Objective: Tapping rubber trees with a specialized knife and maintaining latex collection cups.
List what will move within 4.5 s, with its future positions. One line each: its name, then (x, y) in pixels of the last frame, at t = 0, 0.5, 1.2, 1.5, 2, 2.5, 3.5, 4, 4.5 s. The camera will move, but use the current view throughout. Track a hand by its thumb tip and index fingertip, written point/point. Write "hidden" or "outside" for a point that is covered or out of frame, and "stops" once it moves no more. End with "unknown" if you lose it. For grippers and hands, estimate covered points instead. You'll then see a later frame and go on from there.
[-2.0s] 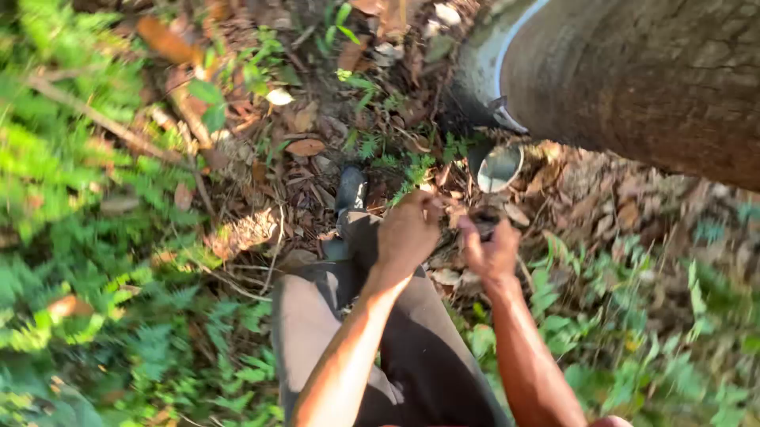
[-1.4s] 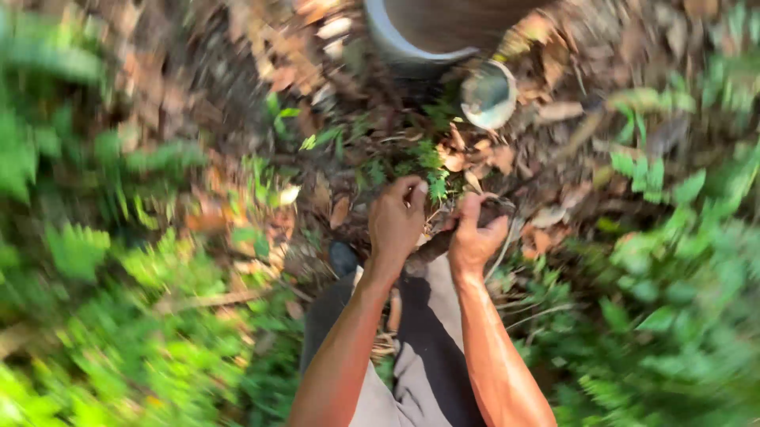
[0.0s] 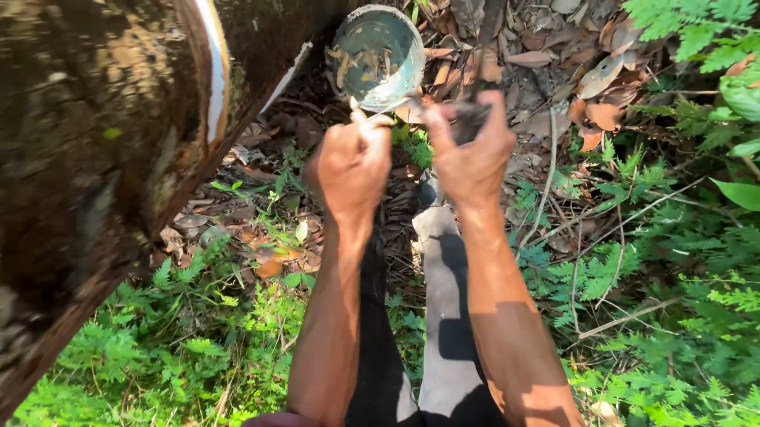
curved tapping knife with wrapped handle: (471, 113) (457, 123) (460, 145) (444, 128) (438, 109) (443, 106) (397, 129) (382, 127) (426, 112)
small metal latex spout: (378, 119) (391, 136) (408, 164) (399, 142) (378, 121) (393, 156) hidden hidden hidden
left hand: (376, 129)/(372, 142) (392, 127)/(378, 111) (394, 153)/(402, 153) (351, 144)/(358, 146) (362, 94)/(371, 89) (387, 148)/(374, 116) (336, 44)/(340, 50) (337, 50)/(340, 62) (371, 85)/(365, 72)
right hand: (431, 111)/(459, 108) (406, 136)/(435, 127) (426, 161)/(444, 141) (424, 138)/(439, 129) (399, 122)/(417, 113) (400, 129)/(422, 116) (385, 144)/(390, 135) (368, 147)/(374, 132) (387, 125)/(410, 107)

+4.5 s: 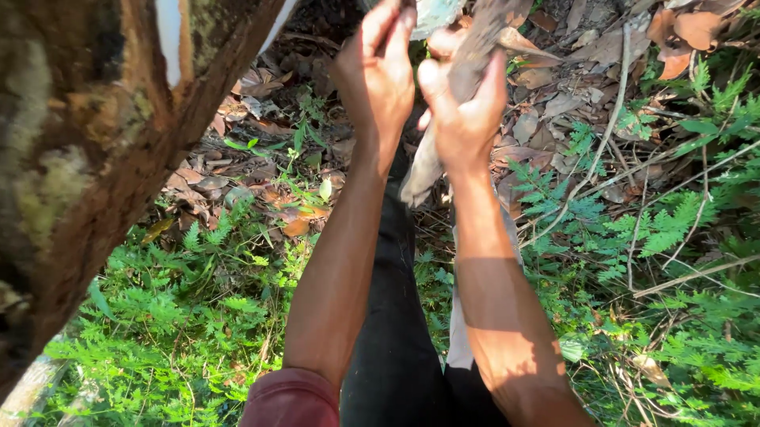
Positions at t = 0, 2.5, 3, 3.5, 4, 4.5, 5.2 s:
curved tapping knife with wrapped handle: (477, 45) (413, 41) (437, 53) (462, 47) (476, 10) (480, 2) (474, 26)
right hand: (426, 66)/(456, 40) (415, 60)/(405, 68) (434, 56)/(416, 51) (431, 63)/(473, 35) (447, 5)/outside outside (424, 47)/(483, 25)

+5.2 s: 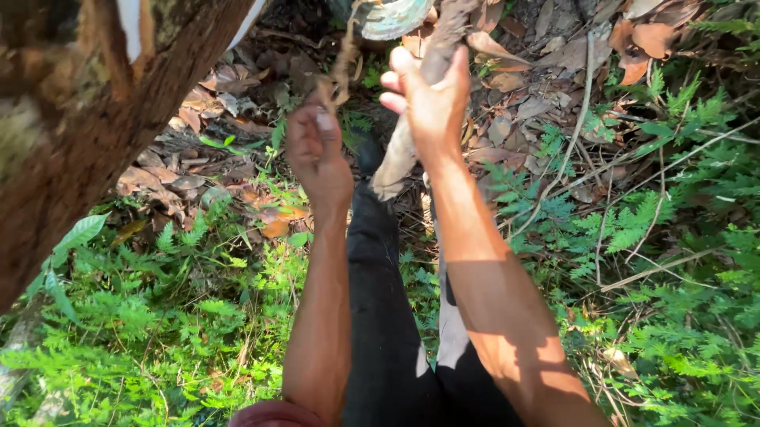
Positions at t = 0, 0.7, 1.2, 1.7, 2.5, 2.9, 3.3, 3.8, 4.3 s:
curved tapping knife with wrapped handle: (446, 36) (412, 43) (440, 40) (438, 56) (406, 114) (376, 118) (379, 113) (383, 83) (385, 72)
stringy strip of dried latex: (341, 65) (356, 54) (381, 51) (334, 94) hidden hidden hidden hidden hidden
left hand: (321, 116)/(322, 114) (344, 116)/(324, 94) (372, 88)/(362, 70) (287, 133)/(283, 127) (367, 51)/(392, 44) (359, 69)/(380, 56) (358, 65)/(380, 53) (361, 44)/(385, 58) (363, 27)/(385, 50)
right hand: (400, 54)/(456, 35) (364, 67)/(394, 38) (393, 62)/(422, 33) (423, 6)/outside (416, 131)/(428, 83) (382, 142)/(390, 93) (386, 135)/(395, 87) (393, 89)/(386, 68) (394, 60)/(377, 63)

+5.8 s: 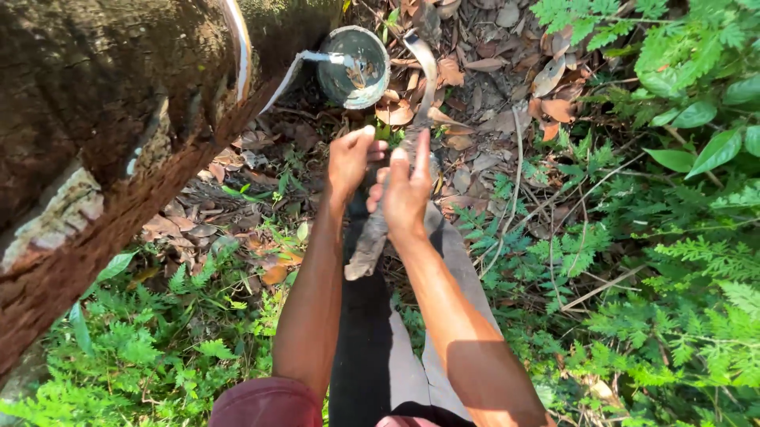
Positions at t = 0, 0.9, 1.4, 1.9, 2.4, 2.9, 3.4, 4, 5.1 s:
curved tapping knife with wrapped handle: (413, 136) (425, 284) outside outside outside outside outside outside outside
left hand: (370, 129)/(379, 133) (323, 311)/(315, 276) outside outside outside outside unknown
right hand: (398, 153)/(427, 132) (376, 319)/(394, 297) outside outside outside outside outside outside outside

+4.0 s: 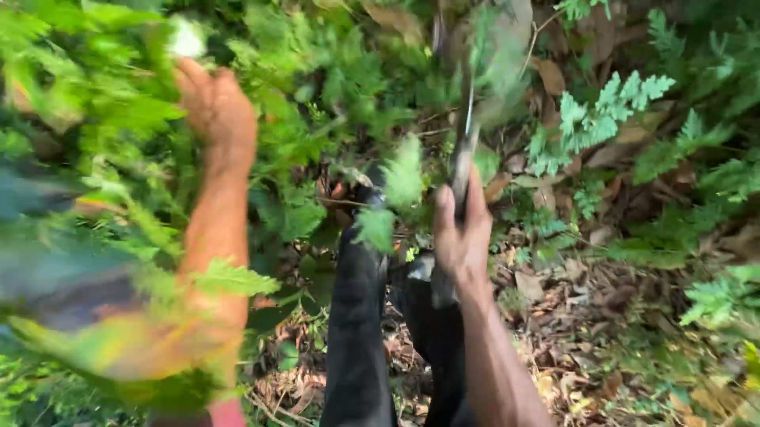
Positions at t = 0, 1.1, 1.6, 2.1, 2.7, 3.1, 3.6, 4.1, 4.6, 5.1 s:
curved tapping knife with wrapped handle: (462, 166) (440, 219) (391, 232) (426, 305) hidden hidden hidden hidden hidden hidden
left hand: (232, 96)/(224, 85) (287, 258)/(277, 251) (155, 303)/(152, 303) (130, 365)/(87, 341) unknown
right hand: (433, 194)/(449, 164) (438, 255)/(458, 223) (383, 270)/(402, 232) (391, 359)/(427, 289) unknown

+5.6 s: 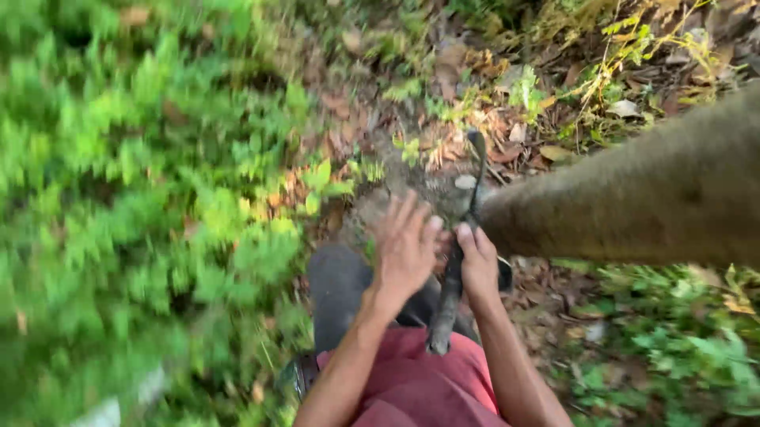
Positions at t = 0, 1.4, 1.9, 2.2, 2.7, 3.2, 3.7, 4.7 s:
curved tapping knife with wrapped handle: (468, 225) (462, 217) (468, 214) (474, 190) (445, 236) (466, 216) (468, 221) (459, 286)
left hand: (435, 220)/(426, 201) (459, 206)/(459, 214) (482, 188)/(491, 185) (456, 185)/(460, 185) (408, 144)/(407, 147) (465, 205)/(469, 210) (463, 208)/(464, 218) (458, 257)/(461, 262)
right hand: (464, 226)/(452, 230) (448, 225)/(437, 225) (462, 207)/(454, 214) (472, 186)/(474, 195) (442, 230)/(435, 240) (455, 222)/(447, 228) (442, 237)/(437, 243) (451, 289)/(445, 301)

